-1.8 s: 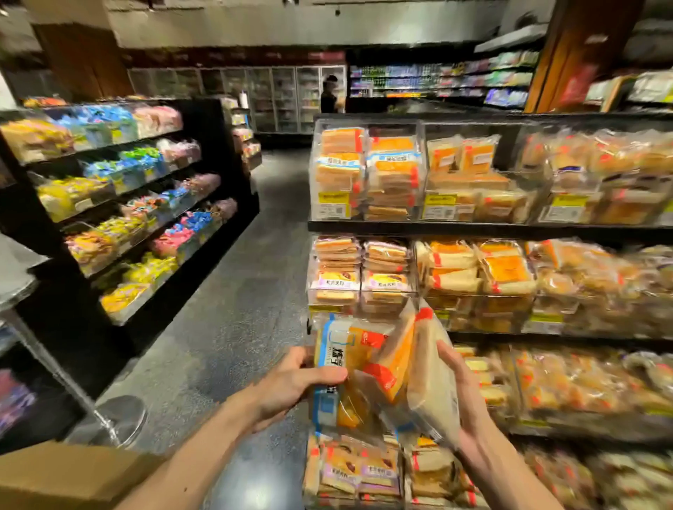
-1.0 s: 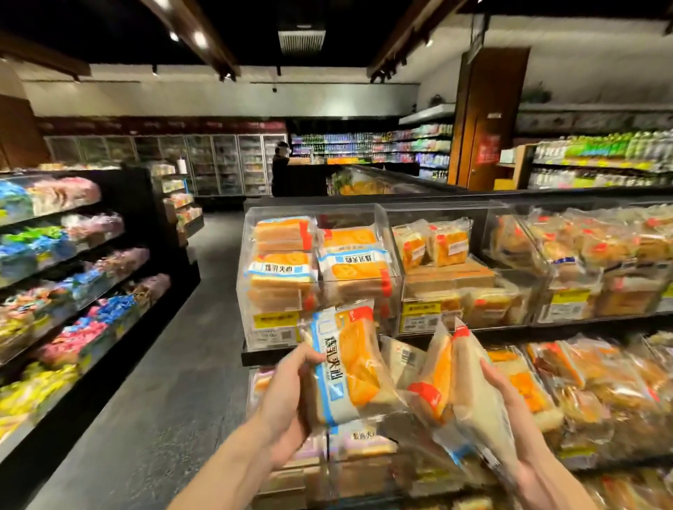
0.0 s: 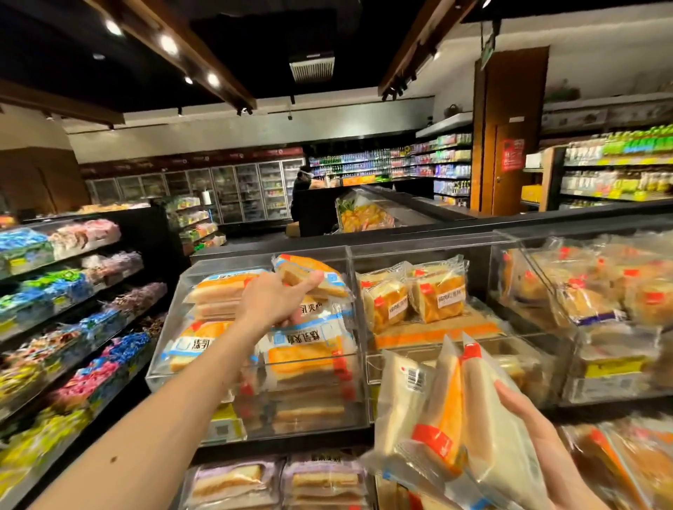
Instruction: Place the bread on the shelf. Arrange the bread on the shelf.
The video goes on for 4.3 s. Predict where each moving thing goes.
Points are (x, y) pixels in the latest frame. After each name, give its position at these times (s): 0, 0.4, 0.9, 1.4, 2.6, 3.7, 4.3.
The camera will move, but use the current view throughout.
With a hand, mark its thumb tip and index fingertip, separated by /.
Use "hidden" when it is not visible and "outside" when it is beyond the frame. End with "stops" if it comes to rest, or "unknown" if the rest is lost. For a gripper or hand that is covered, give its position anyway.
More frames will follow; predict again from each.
blue-label sandwich bread pack: (312, 277) (314, 285) (319, 281) (312, 283) (309, 271) (293, 280) (293, 280)
blue-label sandwich bread pack: (400, 405) (395, 407) (374, 396) (353, 384) (321, 360) (200, 336) (235, 294)
blue-label sandwich bread pack: (442, 412) (434, 415) (411, 400) (386, 384) (346, 360) (314, 349) (354, 352)
blue-label sandwich bread pack: (496, 426) (488, 430) (464, 415) (441, 400) (392, 371) (367, 368) (407, 377)
left hand: (322, 268)/(299, 307) (319, 306)/(303, 272) (319, 322)/(323, 272) (307, 292)/(322, 270) (315, 293)/(319, 271) (192, 322)/(195, 304) (225, 278)/(213, 252)
right hand: (521, 426)/(460, 382) (479, 452)/(475, 428) unknown

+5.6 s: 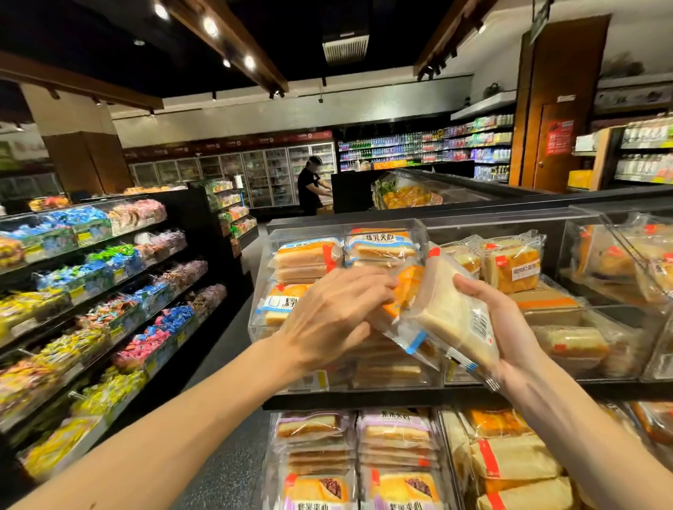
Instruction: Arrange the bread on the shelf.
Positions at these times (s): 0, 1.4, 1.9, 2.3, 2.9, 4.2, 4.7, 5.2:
blue-label sandwich bread pack: (402, 294) (315, 286) (306, 289) (305, 301) (305, 301) (305, 301) hidden hidden
blue-label sandwich bread pack: (454, 313) (422, 317) (428, 315) (363, 236) (292, 250) (289, 293) hidden hidden
left hand: (367, 316)/(390, 293) (292, 282)/(294, 274) (337, 307)/(313, 283) (326, 212)/(342, 240) (289, 246)/(263, 228) (160, 393)/(152, 400) unknown
right hand: (450, 281)/(430, 285) (427, 290)/(416, 285) (430, 292)/(423, 282) (364, 260)/(366, 216) (325, 280)/(326, 259) (230, 447)/(240, 407) unknown

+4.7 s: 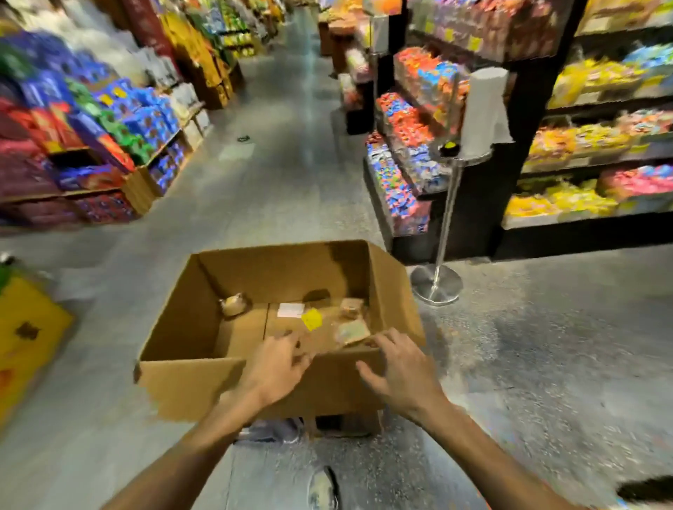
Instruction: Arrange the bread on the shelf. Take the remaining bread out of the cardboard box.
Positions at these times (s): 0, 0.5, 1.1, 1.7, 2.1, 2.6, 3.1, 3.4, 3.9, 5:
round bun in clear wrapper with dark blue stripe: hidden (218, 346) (218, 346) (240, 306) (235, 306) (238, 310) (253, 305) (263, 296) (264, 295) (368, 377)
round bun in clear wrapper with dark blue stripe: (233, 305) (233, 305) (233, 305) (233, 305) (233, 305) (235, 312) (249, 312) (276, 312) (278, 317) (386, 406)
purple-label sandwich bread pack: hidden (343, 345) (343, 345) (323, 319) (315, 326) (309, 301) (310, 309) (298, 314) (292, 317) (348, 486)
purple-label sandwich bread pack: (352, 332) (352, 332) (352, 332) (352, 332) (346, 334) (335, 316) (333, 319) (323, 326) (313, 330) (496, 432)
left hand: (310, 354)/(313, 342) (237, 338)/(236, 339) (235, 378)/(231, 359) (242, 325)/(236, 320) (236, 322)/(231, 315) (241, 323)/(234, 318) (257, 319)/(255, 316) (268, 310)/(268, 314) (265, 302)/(273, 308) (398, 338)/(418, 371)
right hand: (355, 359)/(363, 342) (299, 334)/(306, 329) (353, 362)/(359, 350) (339, 332)/(345, 327) (332, 333)/(360, 331) (327, 319)/(333, 309) (319, 320)/(345, 303) (314, 330)/(333, 318) (306, 329)/(325, 327) (427, 435)/(420, 415)

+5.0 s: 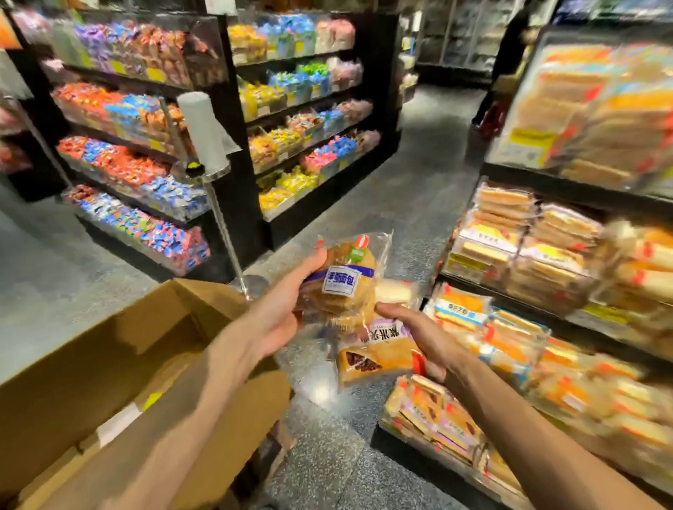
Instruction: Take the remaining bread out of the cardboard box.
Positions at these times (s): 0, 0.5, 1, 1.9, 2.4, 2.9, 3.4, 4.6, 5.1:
round bun in clear wrapper with dark blue stripe: (345, 276) outside outside outside outside outside outside stops
round bun in clear wrapper with dark blue stripe: (347, 313) outside outside outside outside outside outside outside outside
purple-label sandwich bread pack: (379, 349) outside outside outside hidden outside outside hidden hidden
purple-label sandwich bread pack: (393, 294) outside outside hidden hidden hidden hidden hidden hidden
left hand: (331, 257)/(351, 274) outside outside outside outside outside unknown
right hand: (374, 315)/(357, 317) outside outside unknown

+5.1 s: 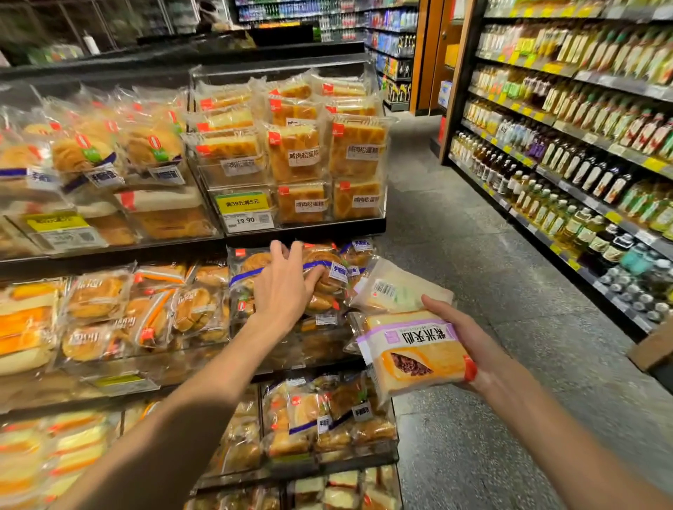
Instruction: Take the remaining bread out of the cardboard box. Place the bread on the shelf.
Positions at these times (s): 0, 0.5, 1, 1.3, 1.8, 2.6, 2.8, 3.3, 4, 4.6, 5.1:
purple-label sandwich bread pack: (417, 352) (314, 338) outside outside outside outside outside outside stops
purple-label sandwich bread pack: (402, 290) (316, 269) outside outside outside outside outside outside outside outside outside
left hand: (322, 264)/(298, 252) (275, 336)/(248, 284) outside outside outside outside outside outside outside outside outside
right hand: (416, 302)/(399, 315) (306, 288)/(293, 292) outside outside outside outside outside outside outside outside outside

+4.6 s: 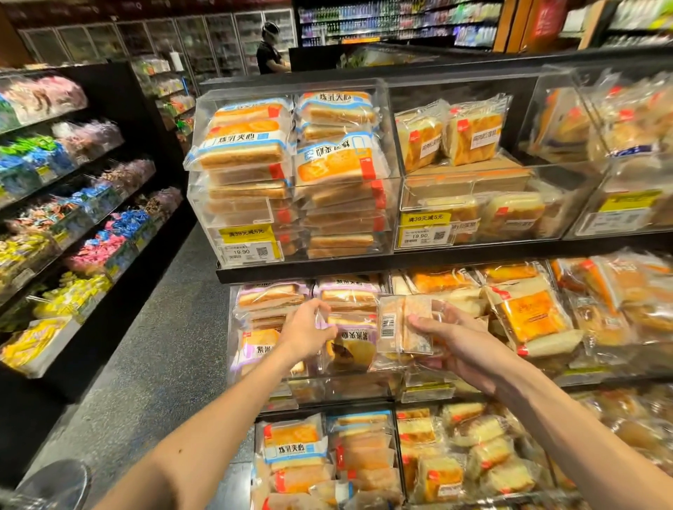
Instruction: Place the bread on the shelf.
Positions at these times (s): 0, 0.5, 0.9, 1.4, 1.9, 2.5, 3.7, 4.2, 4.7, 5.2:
small brown pancake pack with orange stripe: (408, 326) (393, 320) (337, 277) (404, 293) (652, 305) outside hidden hidden hidden hidden
left hand: (337, 327)/(331, 308) (362, 353)/(376, 288) (343, 291)/(328, 262) (396, 297)/(386, 275) (636, 336)/(616, 282) outside outside unknown
right hand: (405, 322)/(410, 303) (394, 306)/(400, 303) (381, 265)/(370, 284) (421, 307)/(426, 292) (669, 319)/(658, 300) outside outside unknown

